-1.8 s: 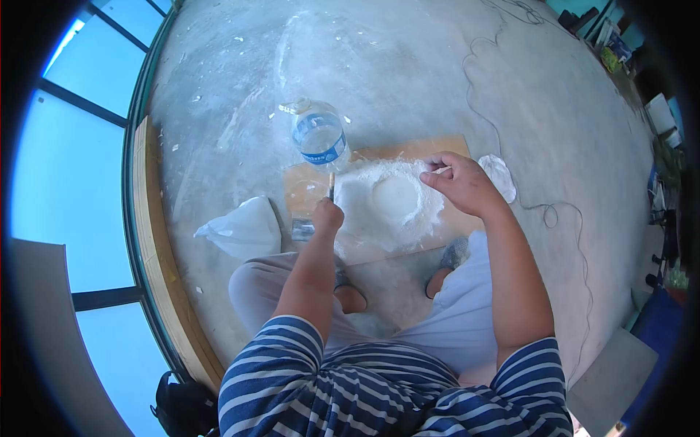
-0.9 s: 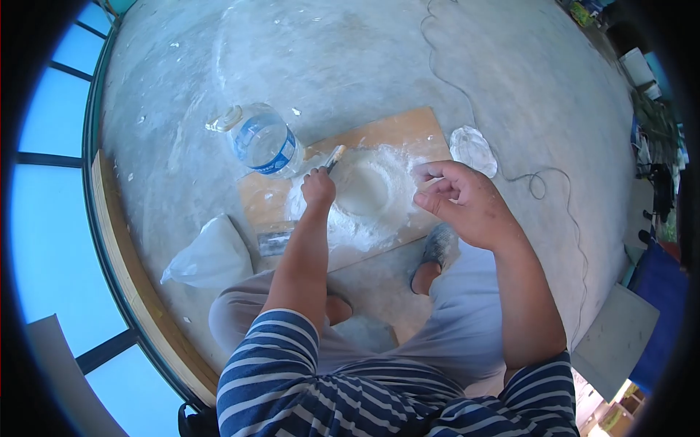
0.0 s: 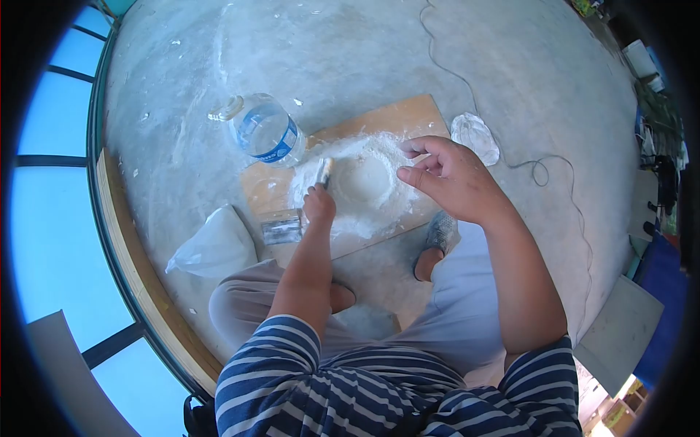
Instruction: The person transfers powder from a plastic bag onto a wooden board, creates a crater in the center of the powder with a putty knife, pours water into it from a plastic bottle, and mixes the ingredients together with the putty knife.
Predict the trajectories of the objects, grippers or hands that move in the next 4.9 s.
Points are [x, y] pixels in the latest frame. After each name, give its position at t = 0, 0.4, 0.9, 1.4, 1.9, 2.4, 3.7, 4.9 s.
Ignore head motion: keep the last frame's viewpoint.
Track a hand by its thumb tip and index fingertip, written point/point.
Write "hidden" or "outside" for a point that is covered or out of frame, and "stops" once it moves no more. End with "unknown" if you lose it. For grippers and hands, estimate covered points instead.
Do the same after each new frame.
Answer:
wide putty knife with wooden grip: [324, 177] [317, 195] [328, 215] [314, 212] [328, 193] [344, 232] [338, 139] [384, 211]
white cigarette: [419, 160] [429, 161] [429, 164] [432, 165] [430, 162] [441, 168] [433, 163] [450, 163]
left hand: [323, 194]/[321, 191] [321, 206]/[314, 203] [334, 231]/[328, 222] [314, 218]/[310, 216] [328, 200]/[318, 201] [348, 242]/[342, 238] [330, 151]/[330, 146] [371, 217]/[374, 208]
right hand: [402, 173]/[410, 151] [410, 173]/[418, 152] [411, 177]/[416, 154] [415, 179]/[421, 156] [411, 177]/[418, 151] [424, 183]/[426, 156] [425, 177]/[428, 155] [435, 173]/[440, 152]

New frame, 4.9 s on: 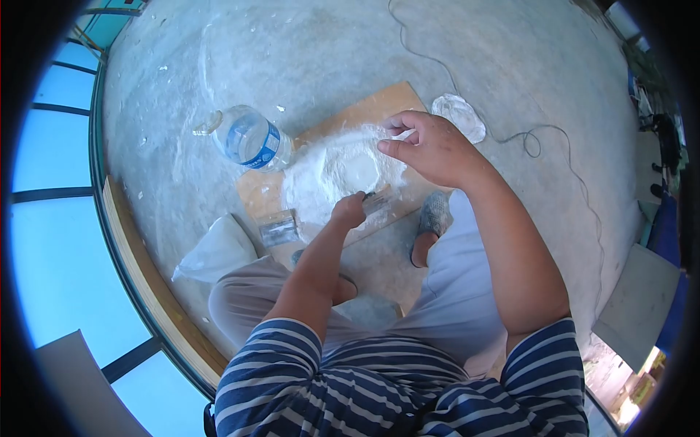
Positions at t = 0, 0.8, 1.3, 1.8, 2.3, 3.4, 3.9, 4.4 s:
wide putty knife with wooden grip: [371, 200] [383, 179] [348, 190] [339, 215] [330, 187] [311, 148] [337, 151] [361, 199]
white cigarette: [401, 135] [398, 139] [390, 137] [389, 141] [390, 138] [379, 140] [393, 135] [404, 141]
left hand: [358, 208]/[361, 199] [377, 190]/[375, 184] [341, 200]/[336, 194] [345, 221]/[340, 217] [328, 192]/[318, 192] [310, 162]/[306, 155] [328, 163]/[330, 155] [349, 205]/[354, 198]
right hand: [383, 146]/[393, 127] [381, 152]/[390, 131] [369, 152]/[379, 132] [370, 155]/[380, 137] [371, 151]/[381, 132] [369, 152]/[375, 134] [378, 147]/[387, 131] [387, 153]/[394, 134]

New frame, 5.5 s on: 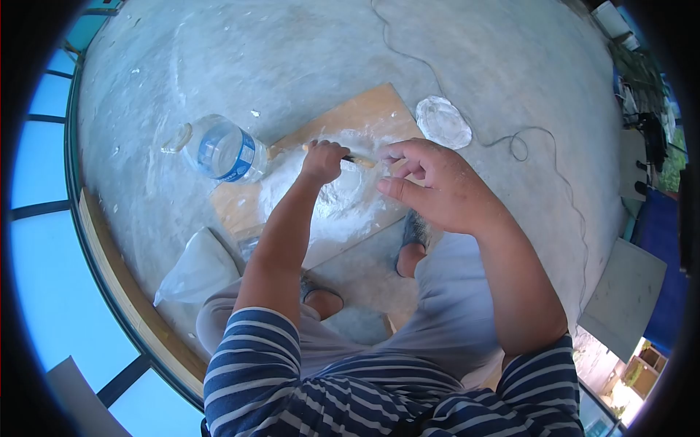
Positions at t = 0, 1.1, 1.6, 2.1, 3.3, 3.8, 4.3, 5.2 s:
wide putty knife with wooden grip: [348, 158] [373, 185] [317, 211] [332, 226] [289, 180] [306, 149] [348, 159] [290, 219]
white cigarette: [396, 166] [398, 171] [392, 172] [392, 169] [380, 168] [383, 169] [389, 170] [388, 176]
left hand: [335, 158]/[346, 155] [370, 199]/[366, 194] [311, 219]/[308, 212] [326, 225]/[329, 223] [288, 183]/[284, 179] [299, 157]/[302, 146] [338, 167]/[345, 158] [289, 225]/[286, 223]
right hand: [383, 186]/[386, 159] [383, 187]/[388, 160] [375, 190]/[381, 160] [375, 187]/[382, 161] [366, 185]/[373, 160] [373, 188]/[378, 159] [378, 188]/[380, 161] [374, 194]/[377, 166]

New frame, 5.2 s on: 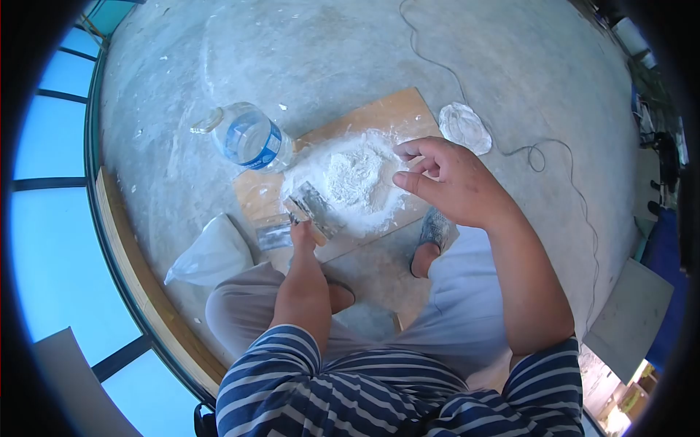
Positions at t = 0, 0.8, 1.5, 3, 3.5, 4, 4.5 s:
wide putty knife with wooden grip: [310, 211] [338, 133] hidden [325, 189] [347, 172] [349, 176] [361, 186]
left hand: [308, 217]/[306, 215] [332, 139]/[334, 132] [417, 191]/[417, 183] [326, 191]/[321, 189] [347, 186]/[342, 173] [344, 191]/[343, 180] [351, 199]/[355, 186]
right hand: [401, 178]/[404, 154] [404, 179]/[406, 153] [395, 172]/[399, 147] [393, 170]/[400, 148] [395, 167]/[402, 145] [401, 163]/[408, 141] [394, 163]/[402, 142]

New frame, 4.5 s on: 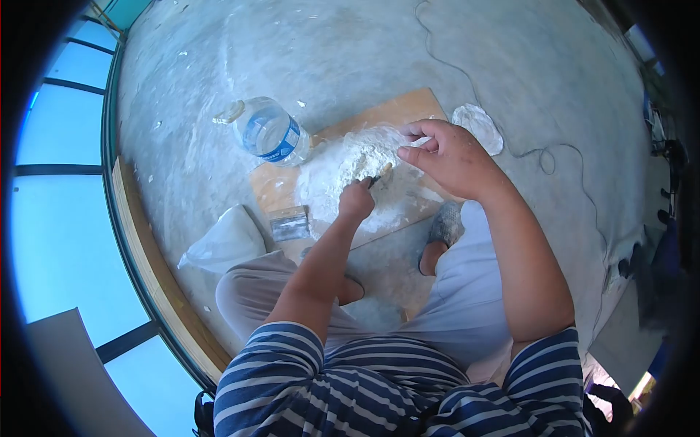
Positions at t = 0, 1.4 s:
wide putty knife with wooden grip: [374, 180] [328, 196]
left hand: [364, 192]/[369, 181] [331, 210]/[330, 202]
right hand: [403, 152]/[411, 134] [255, 166]/[257, 145]

